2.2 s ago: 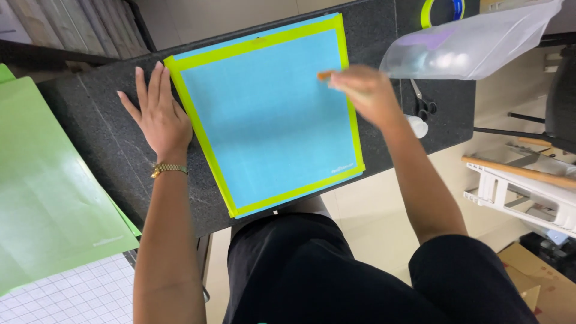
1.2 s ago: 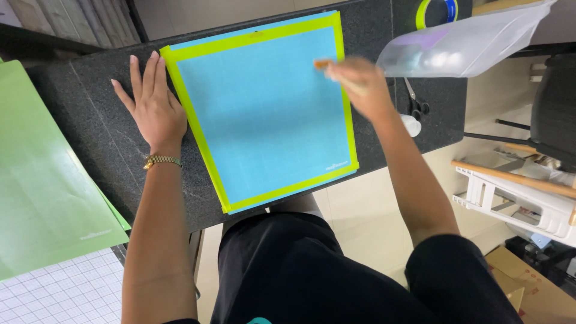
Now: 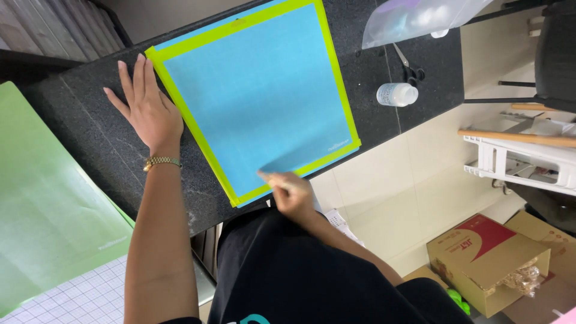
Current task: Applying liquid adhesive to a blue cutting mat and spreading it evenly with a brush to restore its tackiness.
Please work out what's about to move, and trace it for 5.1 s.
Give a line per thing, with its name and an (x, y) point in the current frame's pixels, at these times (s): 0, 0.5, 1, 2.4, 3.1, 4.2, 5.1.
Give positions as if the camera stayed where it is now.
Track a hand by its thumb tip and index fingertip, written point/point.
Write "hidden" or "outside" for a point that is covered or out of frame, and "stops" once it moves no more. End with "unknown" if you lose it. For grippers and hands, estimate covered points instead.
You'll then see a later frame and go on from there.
wooden-handled brush with orange bristles: (277, 182) (267, 160) (355, 108) (237, 208) (188, 92) (237, 168) (271, 201)
left hand: (148, 90)/(148, 60) (150, 92)/(148, 61) (150, 90)/(147, 62) (249, 225)/(240, 209) (256, 215)/(240, 206) stops
right hand: (275, 182)/(263, 177) (266, 160)/(261, 158) (347, 105)/(346, 102) (234, 209)/(222, 209) (184, 97)/(180, 98) (236, 173)/(235, 178) (272, 200)/(267, 204)

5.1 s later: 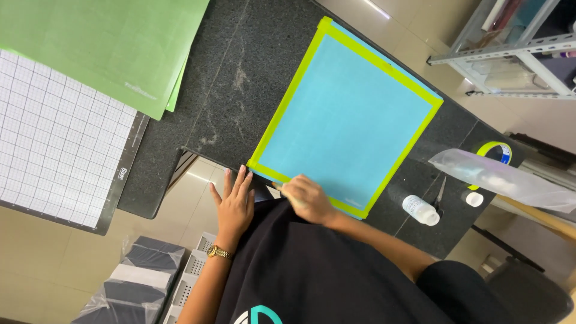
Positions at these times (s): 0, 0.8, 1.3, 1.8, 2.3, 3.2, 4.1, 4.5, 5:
wooden-handled brush with orange bristles: (283, 191) (317, 196) (373, 110) (355, 129) (360, 176) (358, 47) (434, 114) (436, 109) (356, 37)
left hand: (252, 192)/(252, 174) (253, 192)/(251, 174) (252, 193)/(250, 175) (252, 193)/(250, 175) (254, 192)/(251, 174) (255, 179)/(253, 157) (255, 181)/(251, 150) (252, 183)/(252, 151) (249, 181)/(254, 152)
right hand: (283, 191)/(278, 189) (310, 193)/(309, 190) (361, 107)/(364, 107) (353, 126)/(350, 123) (349, 174)/(348, 175) (344, 42)/(357, 40) (429, 107)/(440, 109) (430, 98)/(431, 102) (350, 33)/(347, 34)

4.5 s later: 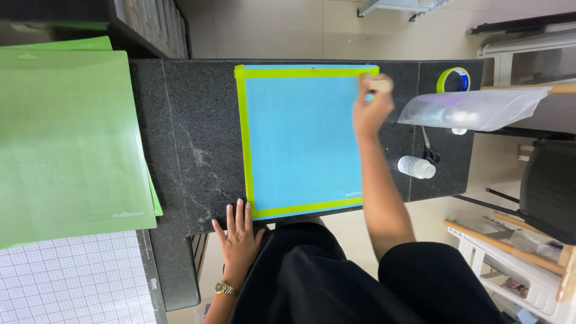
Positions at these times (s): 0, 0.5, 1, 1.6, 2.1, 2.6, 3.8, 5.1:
wooden-handled brush with orange bristles: (375, 85) (271, 74) (282, 219) (292, 186) (314, 88) (336, 191) (358, 114) (374, 217)
right hand: (365, 78)/(368, 81) (264, 74)/(262, 76) (275, 218)/(267, 217) (288, 181)/(279, 174) (312, 86)/(303, 85) (334, 189)/(326, 185) (354, 113)/(348, 105) (369, 215)/(366, 210)

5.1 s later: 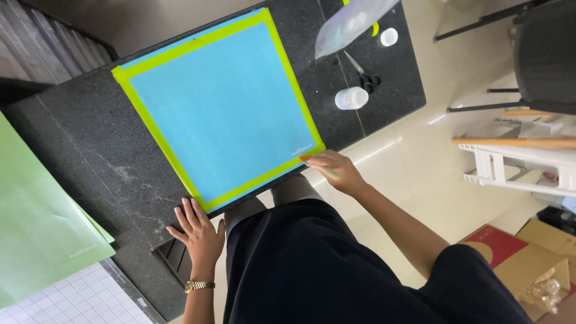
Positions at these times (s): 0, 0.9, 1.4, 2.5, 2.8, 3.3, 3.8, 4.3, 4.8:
wooden-handled brush with orange bristles: (319, 167) (276, 172) (243, 191) (311, 153) (319, 150) (211, 215) (186, 143) (138, 80) (224, 192)
left hand: (223, 220)/(192, 202) (211, 241)/(200, 210) (211, 241)/(200, 210) (210, 241)/(199, 211) (211, 241)/(200, 210) (210, 241)/(200, 209) (203, 235)/(197, 208) (203, 230)/(197, 208) (199, 235)/(197, 207)
right hand: (313, 167)/(307, 163) (258, 169)/(258, 167) (229, 190)/(230, 190) (300, 152)/(303, 150) (312, 144)/(310, 149) (206, 212)/(199, 213) (183, 150)/(181, 152) (143, 82)/(140, 86) (222, 194)/(210, 192)

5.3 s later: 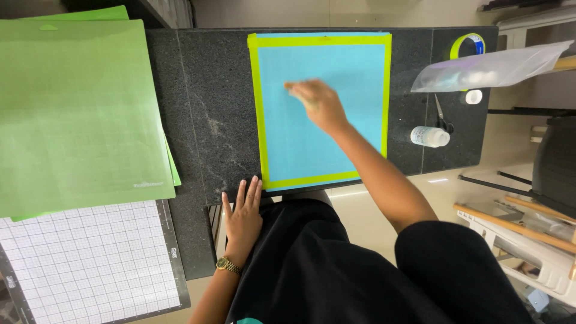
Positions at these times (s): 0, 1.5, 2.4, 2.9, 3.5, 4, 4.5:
wooden-handled brush with orange bristles: (300, 95) (398, 176) (365, 164) (302, 179) (327, 160) (365, 130) (407, 56)
left hand: (252, 216)/(260, 183) (262, 211)/(262, 182) (254, 215)/(261, 181) (260, 214)/(263, 181) (275, 172)/(259, 167) (273, 140)/(259, 168) (258, 95)/(260, 71)
right hand: (293, 92)/(288, 88) (389, 168)/(388, 166) (360, 162)/(359, 154) (297, 179)/(299, 174) (316, 158)/(328, 163) (360, 114)/(342, 133) (395, 48)/(398, 51)

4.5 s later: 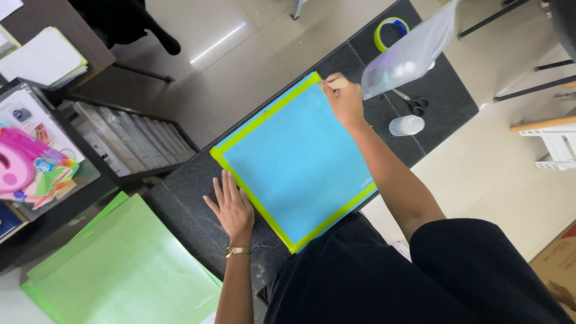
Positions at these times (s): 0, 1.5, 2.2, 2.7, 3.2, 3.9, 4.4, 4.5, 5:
wooden-handled brush with orange bristles: (334, 84) (240, 140) (234, 150) (319, 94) (326, 89) (348, 193) (334, 135) (355, 162) (377, 179)
right hand: (320, 85)/(324, 85) (228, 145)/(234, 144) (222, 149)/(225, 151) (310, 91)/(311, 95) (315, 91)/(314, 91) (338, 192)/(334, 192) (323, 133)/(318, 132) (349, 162)/(342, 158) (372, 176)/(370, 176)

